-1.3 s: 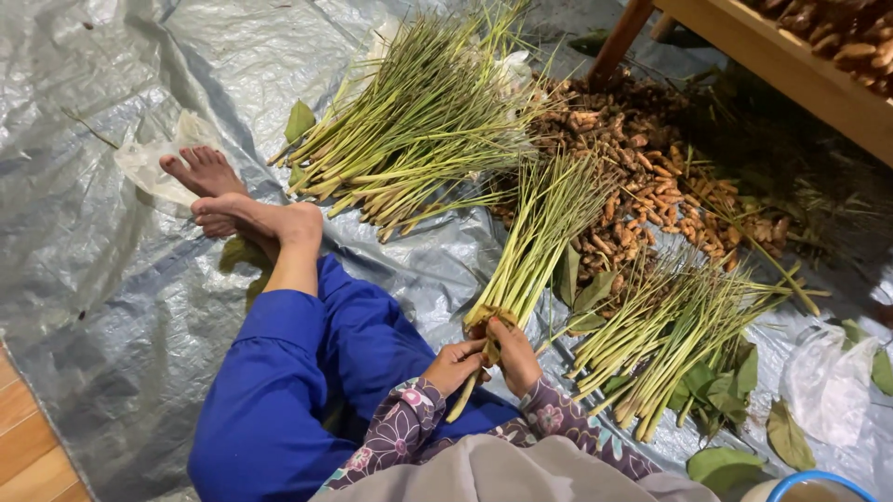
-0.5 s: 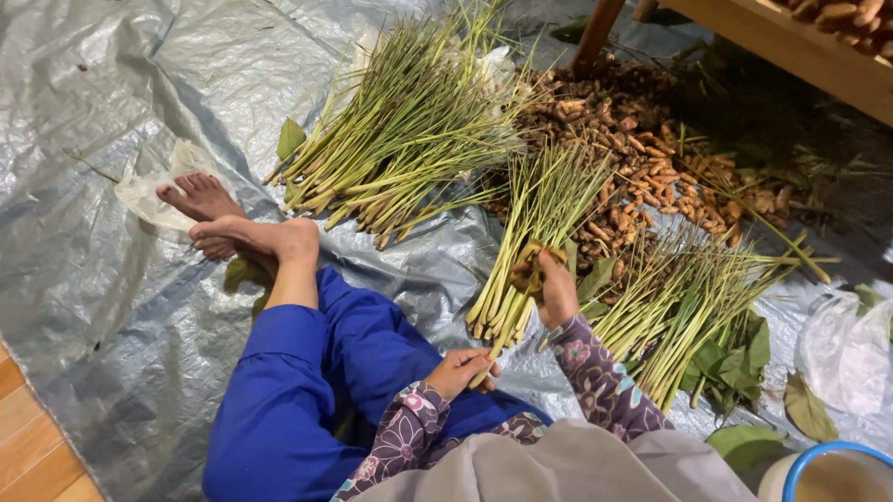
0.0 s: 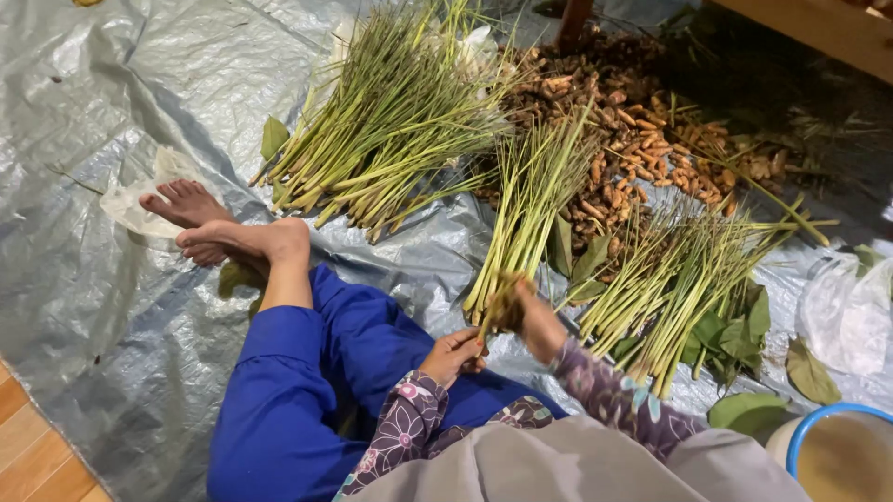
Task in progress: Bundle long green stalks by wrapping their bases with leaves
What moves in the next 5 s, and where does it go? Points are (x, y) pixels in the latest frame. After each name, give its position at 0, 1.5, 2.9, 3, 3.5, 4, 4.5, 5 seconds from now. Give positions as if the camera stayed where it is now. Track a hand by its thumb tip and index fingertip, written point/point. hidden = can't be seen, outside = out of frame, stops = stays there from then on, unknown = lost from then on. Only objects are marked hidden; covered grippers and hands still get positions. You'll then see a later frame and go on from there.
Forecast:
crumpled yellow-brown cloth: (505, 303) (513, 297) (490, 326) (492, 321) (499, 297) (512, 275) (510, 270) (510, 255)
single lemongrass stalk: (532, 231) (518, 237) (519, 261) (519, 261) (523, 253) (523, 255) (524, 245) (519, 247)
left hand: (480, 342)/(483, 331) (482, 343)/(478, 329) (487, 355)/(495, 350) (490, 356)/(498, 344) (481, 357)/(488, 340) (479, 364)/(488, 350) (489, 357)/(497, 349) (490, 360)/(493, 353)
right hand: (510, 267)/(504, 281) (509, 276)/(511, 290) (486, 324)/(480, 325) (488, 317)/(481, 320) (504, 282)/(495, 290) (510, 262)/(503, 266) (509, 259)/(499, 263) (526, 240)/(505, 244)

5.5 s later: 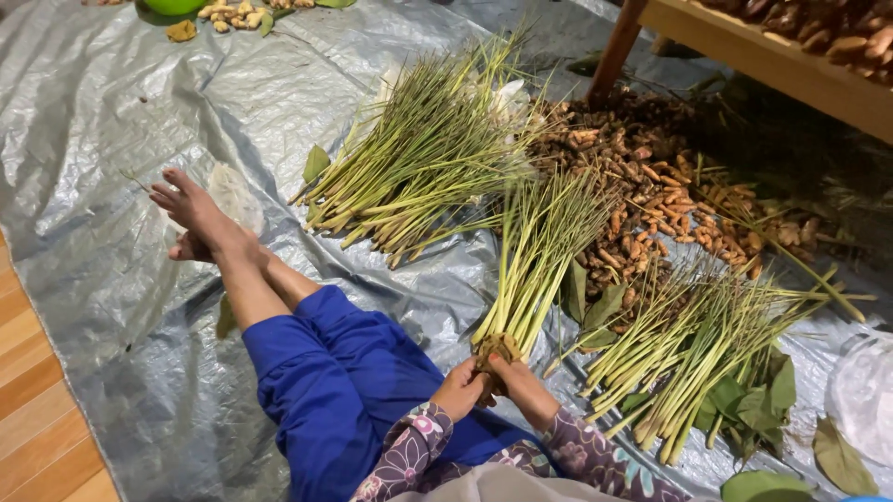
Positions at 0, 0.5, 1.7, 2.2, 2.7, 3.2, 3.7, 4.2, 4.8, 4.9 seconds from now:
crumpled yellow-brown cloth: (495, 353) (502, 340) (528, 284) (528, 283) (506, 314) (514, 332) (539, 324) (532, 352) (524, 333) (521, 328)
single lemongrass stalk: (505, 286) (522, 292) (538, 290) (535, 288) (522, 285) (531, 275) (553, 267) (515, 267) (539, 247) (537, 243)
left hand: (487, 374)/(495, 365) (495, 380)/(503, 374) (499, 407)/(503, 405) (501, 411)/(500, 408) (498, 393)/(504, 387) (502, 387)/(509, 378) (530, 395)/(534, 381) (515, 366)/(524, 356) (519, 352)/(529, 340) (517, 349)/(530, 337)
right hand: (489, 355)/(488, 377) (498, 336)/(482, 343) (531, 272)/(520, 276) (532, 269)/(519, 275) (526, 296)/(503, 296) (512, 327)/(503, 324) (539, 316)/(529, 315) (547, 345)/(526, 336) (516, 338)/(499, 335) (515, 328)/(496, 332)

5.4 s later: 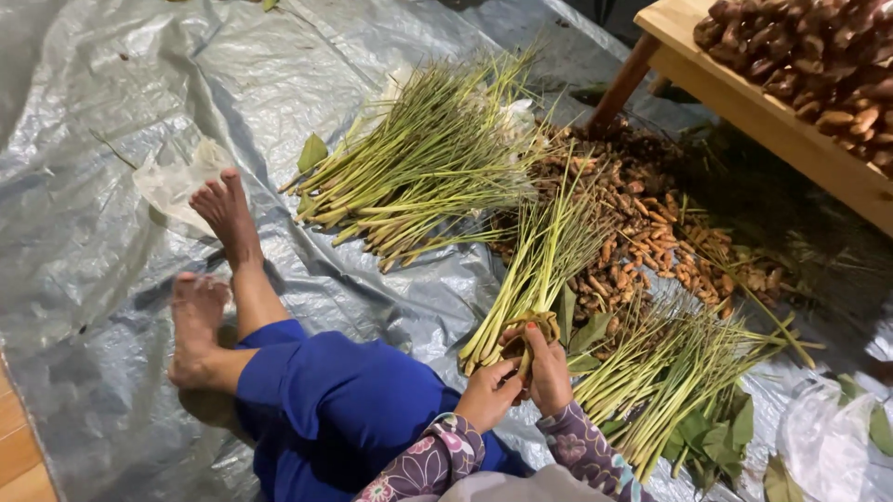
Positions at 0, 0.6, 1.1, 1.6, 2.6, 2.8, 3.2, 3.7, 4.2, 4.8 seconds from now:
crumpled yellow-brown cloth: (530, 335) (537, 315) (544, 334) (517, 359) (519, 322) (524, 310) (532, 295) (541, 291) (530, 318) (508, 341)
single lemongrass stalk: (548, 272) (552, 279) (541, 273) (541, 275) (533, 292) (535, 293) (540, 290) (544, 292) (532, 283) (530, 290)
left hand: (526, 375)/(537, 364) (524, 390)/(534, 376) (514, 383)/(520, 373) (511, 376)/(522, 364) (512, 386)/(524, 372) (512, 389)/(521, 374) (514, 398)/(515, 393) (521, 405)/(508, 389) (496, 370)/(506, 383) (497, 371)/(501, 389)
right hand: (530, 325)/(507, 335) (541, 302)/(520, 310) (558, 324)/(537, 318) (511, 366)/(493, 375) (516, 323)/(507, 311) (520, 309)/(513, 301) (531, 291)/(520, 284) (540, 284)/(532, 276) (549, 302)/(528, 294) (505, 341)/(493, 335)

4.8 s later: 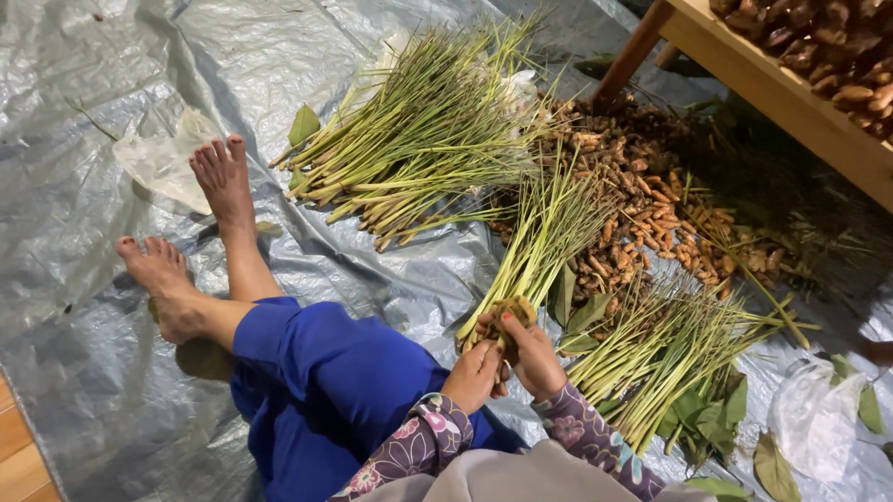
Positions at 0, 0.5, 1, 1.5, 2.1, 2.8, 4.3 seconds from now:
crumpled yellow-brown cloth: (508, 317) (527, 294) (539, 275) (544, 271) (506, 333) (506, 321) (503, 316)
single lemongrass stalk: (532, 265) (538, 270) (543, 269) (549, 261) (549, 255) (540, 257) (511, 302)
left hand: (496, 347)/(501, 364) (503, 354)/(513, 368) (502, 357)/(514, 371) (501, 358)/(512, 357) (495, 351)/(507, 333) (497, 347)/(504, 326) (496, 348)/(508, 348)
right hand: (505, 317)/(493, 311) (526, 287)/(510, 286) (545, 261)/(532, 260) (556, 263)/(540, 252) (492, 343)/(477, 346) (498, 319)/(481, 320) (508, 303)/(480, 316)

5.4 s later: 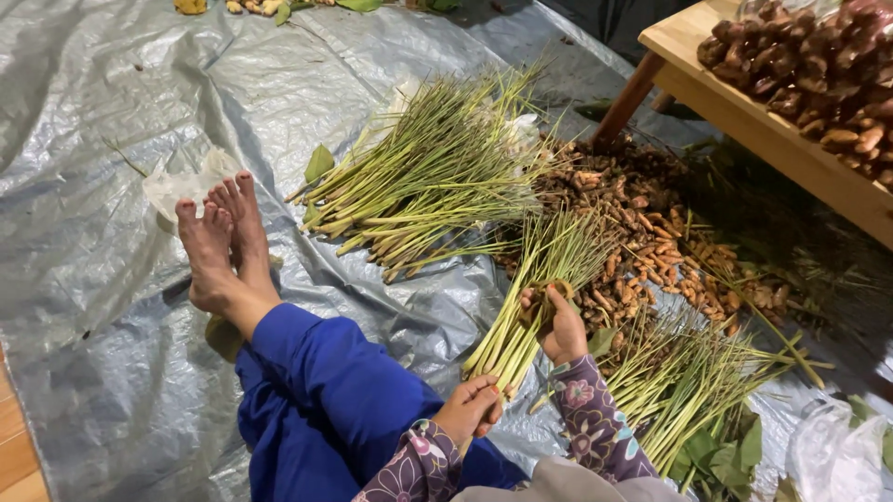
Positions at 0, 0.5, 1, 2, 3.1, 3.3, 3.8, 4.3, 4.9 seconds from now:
crumpled yellow-brown cloth: (548, 300) (550, 288) (572, 309) (495, 347) (521, 313) (524, 307) (545, 277) (554, 258) (571, 238)
left hand: (498, 387)/(512, 393) (494, 386)/(500, 366) (494, 380)/(497, 359) (494, 376)/(490, 393) (493, 389)/(499, 366) stops
right hand: (552, 286)/(540, 286) (571, 276)/(547, 271) (574, 314)/(574, 302) (507, 343)/(512, 341) (531, 314)/(511, 316) (537, 305)/(516, 306) (557, 278)/(543, 277) (566, 259)/(550, 259) (583, 240)/(573, 241)

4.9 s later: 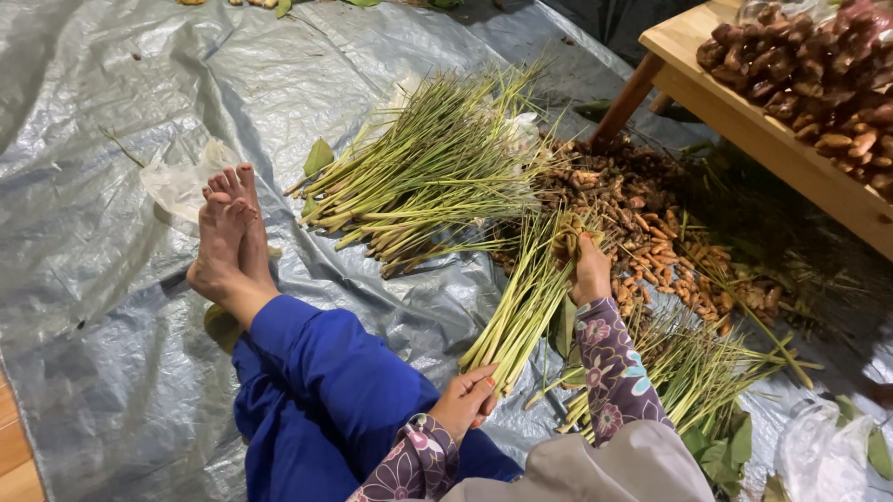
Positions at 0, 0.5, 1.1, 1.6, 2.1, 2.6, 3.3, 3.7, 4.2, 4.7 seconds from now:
crumpled yellow-brown cloth: (572, 234) (599, 219) (526, 309) (485, 352) (483, 345) (516, 313) (488, 367) (476, 372) (480, 366) (496, 340)
single lemongrass stalk: (529, 319) (529, 320) (510, 318) (512, 322) (516, 317) (512, 321) (517, 308) (522, 307) (534, 299) (534, 295)
left hand: (493, 382)/(501, 362) (492, 383)/(500, 365) (484, 365)/(489, 355) (485, 366)/(485, 383) (486, 375)/(497, 356) (483, 377)/(488, 366) (478, 369)/(484, 355) (481, 384)/(485, 360) (479, 385)/(487, 379) (484, 381)/(487, 369)
right hand: (585, 237)/(574, 238) (609, 220)/(596, 226) (536, 336)/(532, 326) (498, 360)/(481, 349) (498, 342)/(477, 341) (535, 307)/(530, 303) (508, 366)/(490, 349) (481, 372)/(470, 369) (485, 354)/(483, 361) (506, 320)/(505, 337)

